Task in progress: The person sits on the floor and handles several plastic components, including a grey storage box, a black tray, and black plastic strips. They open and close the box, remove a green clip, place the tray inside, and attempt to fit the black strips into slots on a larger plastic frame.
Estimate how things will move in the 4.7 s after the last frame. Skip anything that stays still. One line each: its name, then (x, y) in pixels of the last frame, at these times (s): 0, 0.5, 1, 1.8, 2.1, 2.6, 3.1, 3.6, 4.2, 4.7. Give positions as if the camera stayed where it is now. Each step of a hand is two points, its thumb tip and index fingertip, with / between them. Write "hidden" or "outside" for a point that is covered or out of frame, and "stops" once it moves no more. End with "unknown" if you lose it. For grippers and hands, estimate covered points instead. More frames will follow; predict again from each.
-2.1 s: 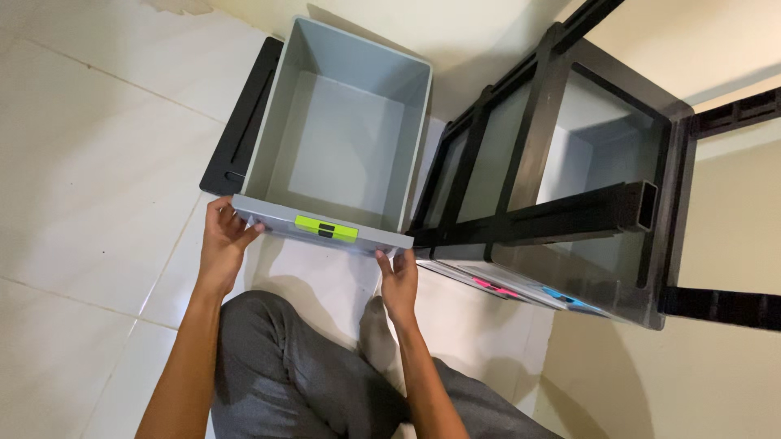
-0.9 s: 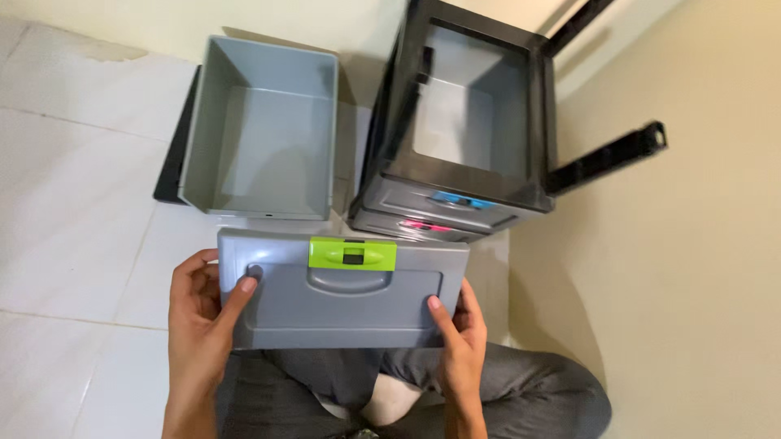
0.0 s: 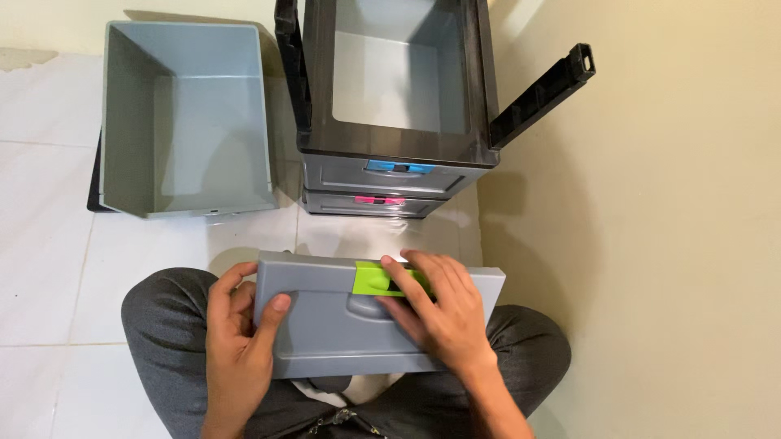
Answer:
grey drawer front panel: (372, 320) (364, 316) (362, 338) (368, 314) (370, 314) (377, 343) (353, 374) (350, 381) (353, 360) (337, 372)
green latch clip: (393, 279) (383, 280) (376, 291) (375, 319) (374, 315) (380, 309) (364, 319) (360, 322) (359, 307) (358, 324)
left hand: (283, 297)/(258, 265) (314, 293)/(263, 241) (358, 309)/(349, 259) (342, 334)/(329, 298) (349, 332)/(324, 304) (352, 340)/(342, 296) (344, 350)/(339, 300) (338, 351)/(333, 308) (321, 330)/(316, 285) (359, 347)/(356, 297)
right hand: (380, 298)/(386, 257) (381, 298)/(378, 255) (378, 312)/(379, 266) (375, 339)/(380, 300) (382, 332)/(385, 299) (371, 326)/(368, 292) (363, 337)/(371, 292) (359, 339)/(373, 295) (390, 330)/(410, 284) (371, 355)/(387, 304)

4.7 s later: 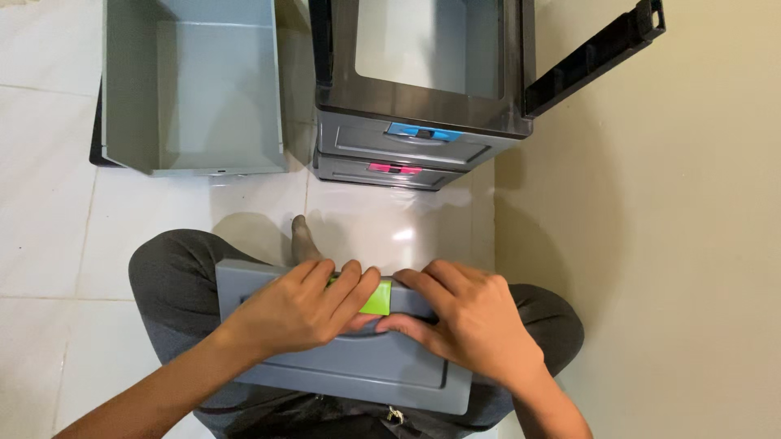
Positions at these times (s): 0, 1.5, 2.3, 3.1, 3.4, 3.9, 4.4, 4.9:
grey drawer front panel: (349, 344) (353, 313) (347, 279) (347, 306) (347, 325) (356, 324) stops
green latch clip: (371, 295) (335, 271) (332, 259) (360, 252) (354, 257) (350, 256) (317, 224) (265, 187)
left hand: (371, 319)/(369, 267) (328, 298)/(330, 247) (332, 295)/(311, 237) (321, 262)/(321, 262) (323, 279)/(319, 283) (304, 250)/(318, 245) (304, 248)/(308, 220) (260, 209)/(262, 187)
right hand: (385, 328)/(404, 276) (397, 299)/(402, 267) (359, 254)/(365, 243) (391, 246)/(385, 241) (386, 248)/(378, 247) (383, 249)/(374, 245) (339, 267)/(335, 244) (285, 232)/(279, 202)

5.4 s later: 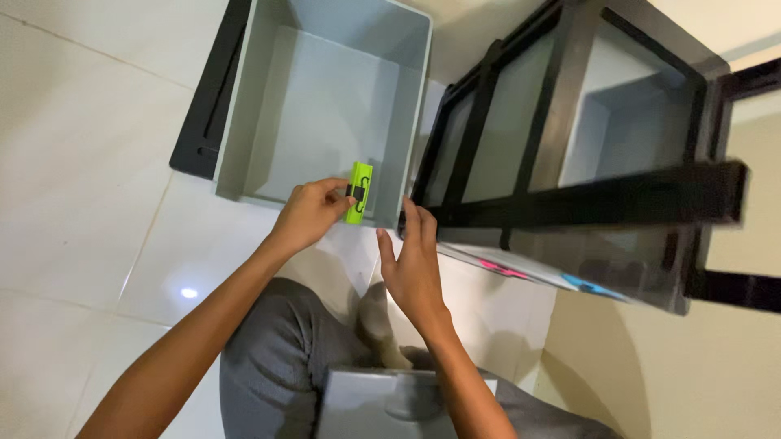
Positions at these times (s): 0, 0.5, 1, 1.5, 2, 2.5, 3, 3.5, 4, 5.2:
green latch clip: (359, 193) (363, 171) (323, 157) stops
black ribbed tray: (210, 98) (210, 98) (210, 98) (237, 95) (237, 93) (233, 118) (121, 71) outside (181, 66) (187, 91)
grey storage box: (327, 107) (327, 107) (328, 95) (317, 95) (312, 90) (306, 81) (316, 71) (314, 72) (227, 24) (227, 24)
left hand: (350, 201)/(350, 185) (358, 187)/(360, 177) (208, 129)/(213, 129) (214, 153)/(188, 146) (227, 169)/(190, 141) (192, 163)/(180, 157) (55, 133)/(33, 131) outside (70, 205)/(53, 183) (175, 242)/(141, 201)
right hand: (382, 233)/(407, 198) (387, 194)/(402, 175) (400, 195)/(402, 181) (400, 198)/(397, 188) (395, 196)/(393, 191) (396, 195)/(394, 188) (403, 189)/(402, 181) (392, 181)/(391, 181) (389, 179)/(390, 159) (297, 216)/(316, 171)

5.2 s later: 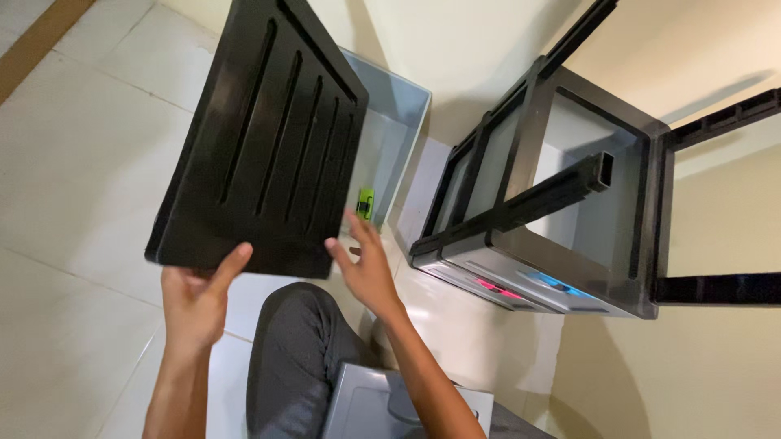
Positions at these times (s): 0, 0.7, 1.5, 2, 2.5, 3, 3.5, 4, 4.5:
black ribbed tray: (271, 144) (288, 117) (278, 122) (277, 129) (278, 112) (286, 111) (282, 114) (268, 116) (284, 116)
left hand: (243, 250)/(225, 218) (264, 190)/(249, 171) (258, 187)/(235, 169) (247, 193)/(220, 176) (256, 194)/(238, 182) (268, 195)/(247, 182) (264, 198)/(257, 195) (266, 199)/(243, 185) (263, 205)/(247, 195)
right hand: (330, 244)/(346, 210) (288, 234)/(291, 202) (283, 234)/(290, 201) (288, 241)/(294, 208) (289, 241)/(306, 208) (287, 234)/(301, 205) (280, 221)/(289, 186) (280, 227)/(291, 193) (267, 234)/(282, 193)

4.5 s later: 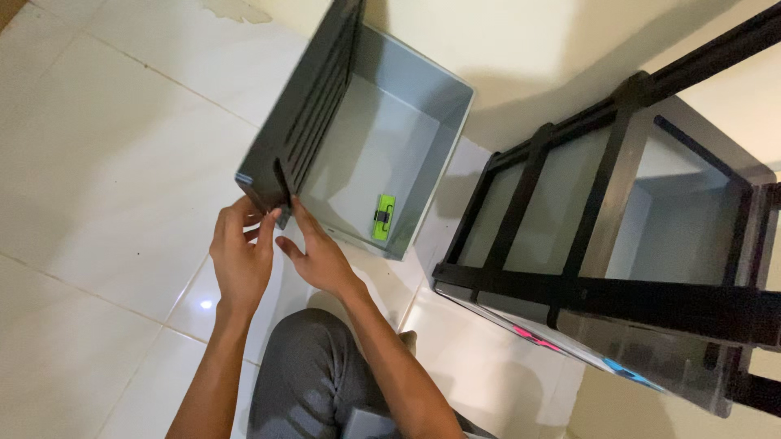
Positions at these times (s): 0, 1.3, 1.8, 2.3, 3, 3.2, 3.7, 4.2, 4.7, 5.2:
grey drawer front panel: (378, 427) (378, 427) (378, 427) outside outside outside outside outside outside (418, 422)
black ribbed tray: (305, 110) (299, 109) (277, 110) stops
left hand: (275, 213)/(257, 200) (288, 213)/(254, 197) (318, 285)/(292, 266) (367, 437)/(355, 409) outside/(349, 425) outside/(367, 422) outside/(384, 402) (433, 418)/(411, 364) outside/(459, 417) outside/(363, 410)
right hand: (277, 242)/(296, 194) (290, 233)/(307, 191) (360, 290)/(370, 254) outside/(483, 431) outside outside outside outside outside outside

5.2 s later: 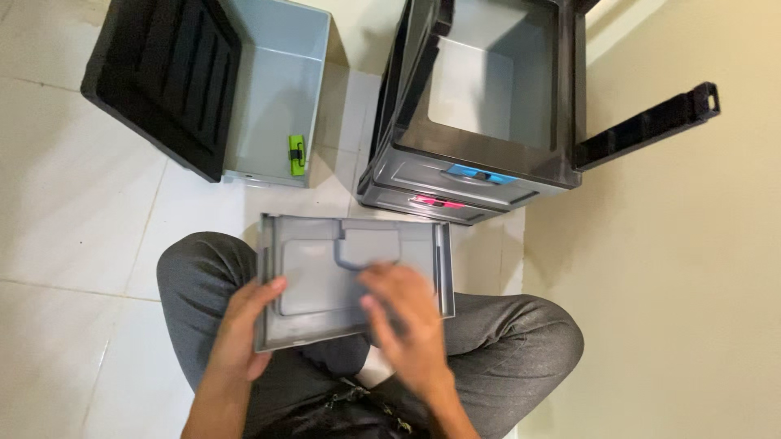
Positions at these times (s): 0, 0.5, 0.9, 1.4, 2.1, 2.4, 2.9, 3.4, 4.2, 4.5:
grey drawer front panel: (351, 280) (315, 253) (270, 247) (188, 183) (209, 47) (216, 39) (225, 41) (226, 43) (225, 43) (225, 51)
left hand: (277, 282)/(294, 275) (232, 268)/(243, 256) (177, 256)/(158, 226) (137, 224)/(119, 217) (223, 120)/(195, 109) (233, 114)/(210, 101) (231, 115)/(204, 102) (232, 116)/(204, 99) (235, 128)/(214, 112) (247, 148)/(230, 131)
right hand: (365, 299)/(366, 273) (413, 259)/(409, 245) (383, 243)/(385, 223) (309, 201)/(335, 161) (267, 155)/(257, 127) (265, 143)/(255, 120) (265, 147)/(251, 117) (254, 144)/(253, 116) (257, 158)/(257, 129) (263, 171)/(268, 147)

